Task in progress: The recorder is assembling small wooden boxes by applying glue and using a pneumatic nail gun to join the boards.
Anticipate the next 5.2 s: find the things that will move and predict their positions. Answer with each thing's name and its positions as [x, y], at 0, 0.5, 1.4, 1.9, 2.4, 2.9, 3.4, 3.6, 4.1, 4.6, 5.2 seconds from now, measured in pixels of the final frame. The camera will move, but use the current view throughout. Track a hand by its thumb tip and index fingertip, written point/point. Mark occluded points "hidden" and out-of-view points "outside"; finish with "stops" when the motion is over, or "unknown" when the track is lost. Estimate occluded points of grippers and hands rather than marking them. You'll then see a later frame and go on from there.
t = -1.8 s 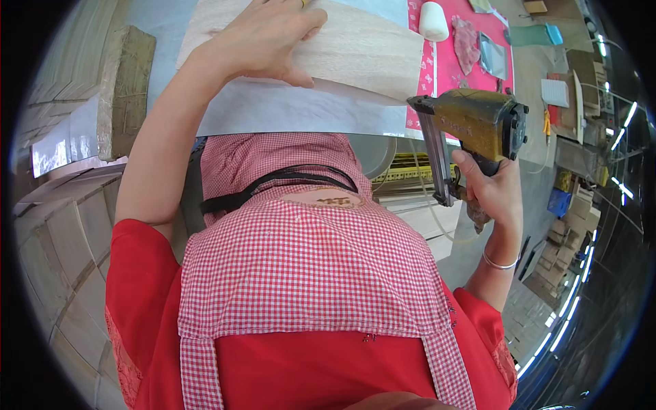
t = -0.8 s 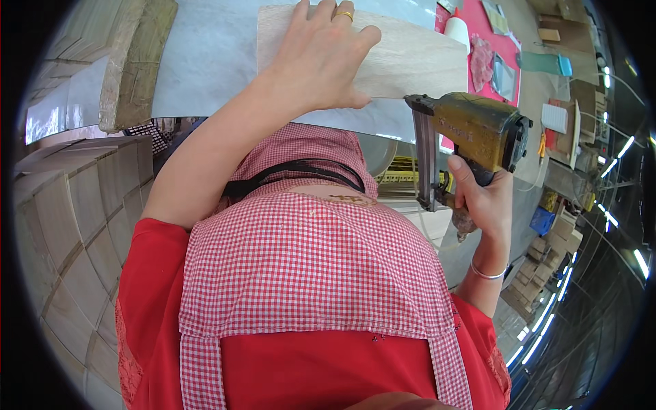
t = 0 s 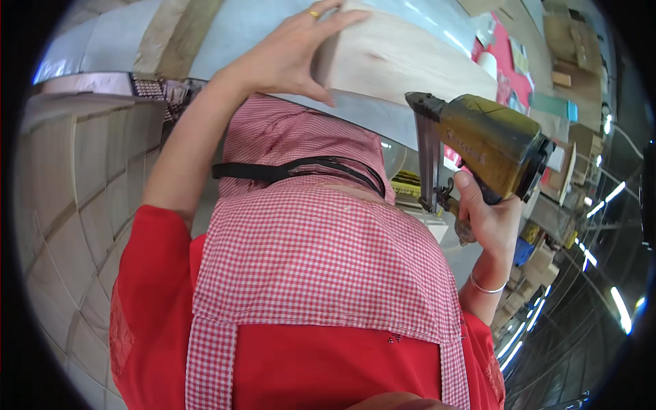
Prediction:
open rectangular wooden box: [405, 61] [399, 54] [407, 53] [399, 50] [391, 47] [414, 63] [337, 19] [349, 25] [357, 17] hidden hidden
yellow and black pneumatic nail gun: [484, 149] [430, 132] [433, 124] [419, 58] [422, 50] [542, 137] [501, 136] [498, 133] hidden hidden hidden
right hand: [459, 168]/[466, 159] [415, 166]/[428, 145] [418, 163]/[431, 148] [420, 107]/[433, 97] [427, 102]/[440, 102] [528, 148]/[528, 153] [485, 154]/[500, 148] [487, 145]/[501, 141] [384, 94]/[382, 61] [397, 264]/[599, 71] [331, 115]/[339, 37]

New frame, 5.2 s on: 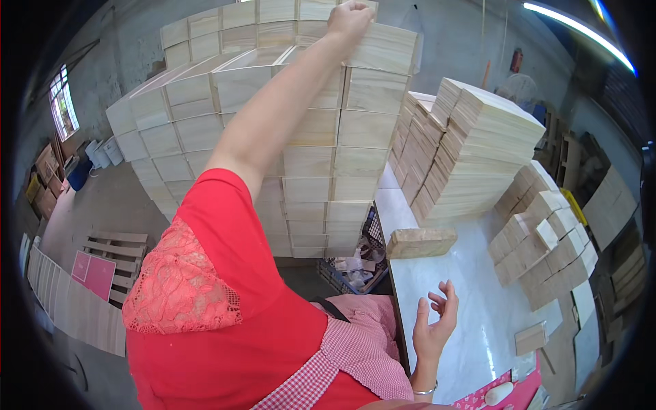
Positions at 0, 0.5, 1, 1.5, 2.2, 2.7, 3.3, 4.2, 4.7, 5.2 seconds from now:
long pale wooden board: hidden hidden hidden hidden hidden [473, 275] [448, 274] [433, 278] [439, 285] [449, 291]
small wooden end panel: hidden hidden [534, 333] [529, 343] [515, 379] [476, 382] [466, 368] [456, 363] [456, 353] [453, 345]
left hand: [373, 15]/[366, 12] [373, 47]/[364, 20] [393, 103]/[398, 96] [473, 225]/[462, 220] [498, 112]/[484, 99] [454, 257]/[487, 246] [431, 259]/[461, 254] [412, 320]/[443, 311] [425, 338]/[462, 331] [436, 339]/[471, 332]
right hand: [425, 301]/[450, 281] [421, 308]/[446, 289] [496, 337]/[513, 342] [523, 332]/[536, 352] [503, 370]/[520, 389] [463, 377]/[489, 391] [450, 365]/[479, 377] [432, 366]/[470, 365] [431, 359]/[467, 353] [427, 345]/[461, 336]

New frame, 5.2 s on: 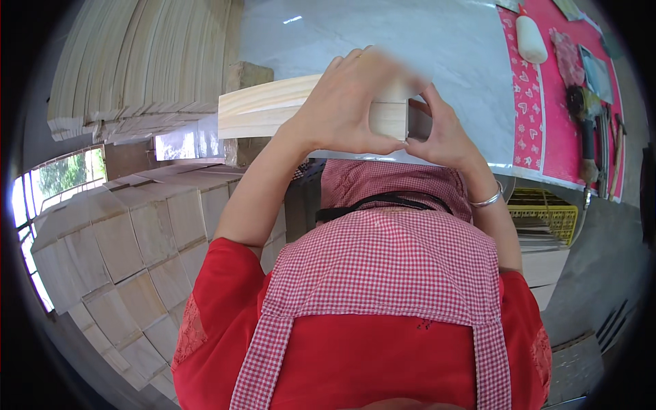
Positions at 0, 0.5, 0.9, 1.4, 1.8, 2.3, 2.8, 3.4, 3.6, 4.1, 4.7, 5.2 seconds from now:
yellow and black pneumatic nail gun: [584, 113] [584, 113] [584, 113] [584, 113] [584, 113] [584, 113] [589, 107] [529, 136] [513, 132] [508, 119] [486, 51] [485, 52]
left hand: [393, 137]/[402, 71] [393, 134]/[402, 70] [393, 134]/[401, 70] [394, 135]/[400, 70] [395, 135]/[399, 70] [397, 132]/[402, 70] [405, 129]/[405, 67] [407, 128]/[407, 62] [409, 127]/[408, 62] [409, 128]/[406, 64] stops
right hand: [404, 137]/[408, 77] [402, 138]/[407, 76] [407, 138]/[407, 76] [403, 136]/[398, 72] [404, 144]/[407, 75] [532, 138]/[552, 116] [587, 124]/[599, 115] [528, 176]/[532, 133] [511, 182]/[512, 132] [519, 163]/[517, 120] [495, 92]/[493, 53] [495, 92]/[500, 58]

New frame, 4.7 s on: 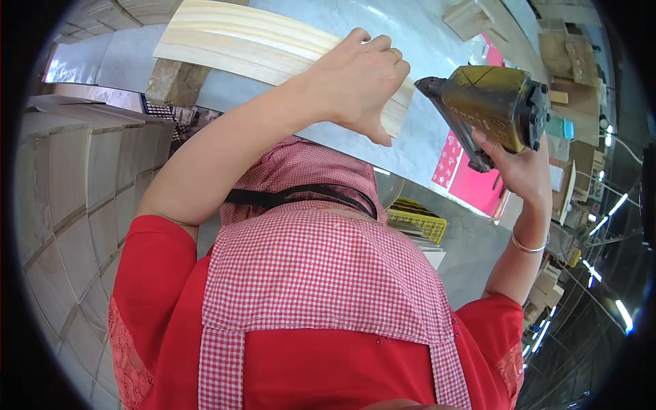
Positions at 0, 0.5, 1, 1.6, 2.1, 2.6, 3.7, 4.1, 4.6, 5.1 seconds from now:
yellow and black pneumatic nail gun: [487, 108] [485, 107] [497, 165] [491, 170] stops
long pale wooden board: [287, 53] [287, 53] [307, 55] [343, 60] [318, 77] [329, 75] [384, 78] stops
small wooden end panel: hidden hidden [471, 21] [471, 21] [480, 30] [441, 118] [411, 115] [411, 114] [411, 116] [435, 125]
left hand: [380, 128]/[391, 73] [379, 131]/[393, 70] [315, 54]/[300, 34] [315, 62]/[318, 58] [294, 111]/[303, 107] [382, 143]/[410, 96] [408, 140]/[441, 95] stops
right hand: [478, 134]/[487, 109] [476, 134]/[487, 114] [487, 184]/[505, 173] [478, 74]/[503, 77] [457, 25]/[480, 43] [425, 126]/[437, 129] [385, 123]/[427, 104] [388, 123]/[427, 104] [389, 122]/[426, 104] [399, 148]/[447, 113]

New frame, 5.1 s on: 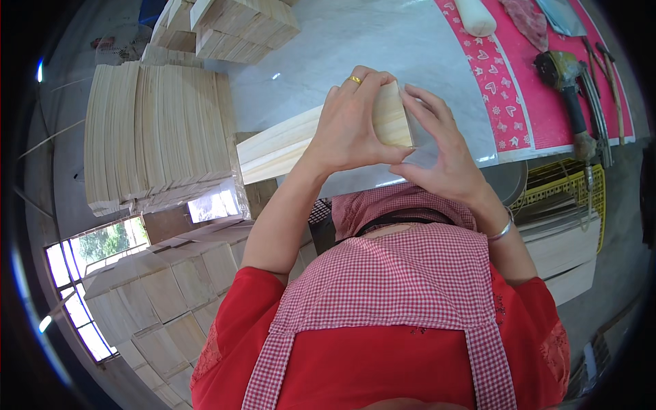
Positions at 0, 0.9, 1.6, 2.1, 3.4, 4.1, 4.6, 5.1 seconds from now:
yellow and black pneumatic nail gun: [562, 79] [562, 79] [562, 79] [566, 72] [455, 118] [437, 82] [422, 57] [577, 71]
long pale wooden board: [316, 136] [322, 135] [316, 135] [286, 158] [283, 161] [279, 157] [275, 159] [283, 160]
small wooden end panel: hidden hidden hidden hidden [221, 225] [211, 218] [208, 219] [211, 180]
small wooden end panel: [408, 115] [408, 114] [399, 115] hidden hidden hidden hidden [242, 144]
left hand: [401, 147]/[391, 82] [403, 146]/[392, 83] [404, 146]/[393, 82] [410, 138]/[396, 79] [417, 139]/[397, 75] [420, 140]/[392, 89] [418, 137]/[390, 80] [351, 141]/[345, 138]
right hand: [401, 161]/[407, 94] [412, 183]/[419, 133] [474, 173]/[485, 131] [573, 104]/[584, 83] [502, 158]/[488, 100] unknown

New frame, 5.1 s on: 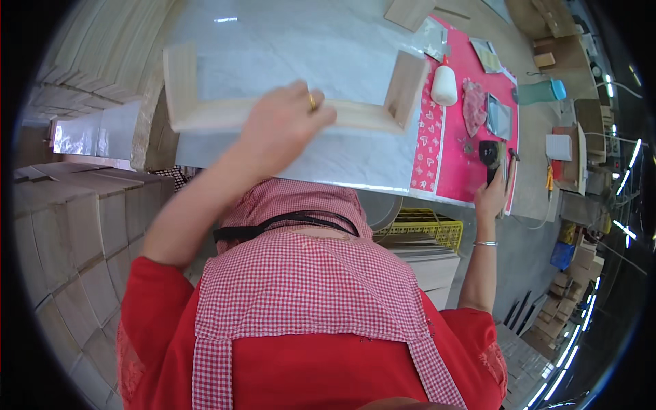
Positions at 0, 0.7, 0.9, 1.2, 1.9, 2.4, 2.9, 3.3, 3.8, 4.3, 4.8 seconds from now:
long pale wooden board: [292, 113] [293, 139] [280, 137] [280, 137] [280, 137] [280, 137] [282, 125] [285, 122] stops
small wooden end panel: [181, 82] [198, 134] [186, 135] [186, 135] [186, 135] [186, 135] [188, 106] stops
small wooden end panel: [406, 89] [396, 141] [380, 143] [380, 143] [380, 143] [380, 143] [381, 130] [381, 124] stops
white glue bottle with red nozzle: [444, 84] [446, 82] [478, 92] [413, 99] [297, 135] [296, 86] [444, 121] [461, 179] [458, 150] [463, 147] [438, 83]
left hand: [315, 127]/[313, 121] [324, 160]/[324, 118] [327, 157]/[329, 118] [351, 147]/[352, 109] [348, 143]/[346, 107] [354, 146]/[343, 101] [313, 145]/[313, 102] [297, 143]/[299, 99] [296, 143]/[298, 99] [293, 145]/[296, 101] [287, 88]/[280, 28]
right hand: [485, 179]/[502, 162] [436, 81]/[462, 83] [476, 92]/[484, 96] [421, 106]/[441, 84] [292, 149]/[312, 98] [288, 98]/[312, 54] [463, 138]/[482, 109] [470, 188]/[488, 162] [458, 152]/[484, 136] [467, 146]/[489, 133] [439, 84]/[451, 90]

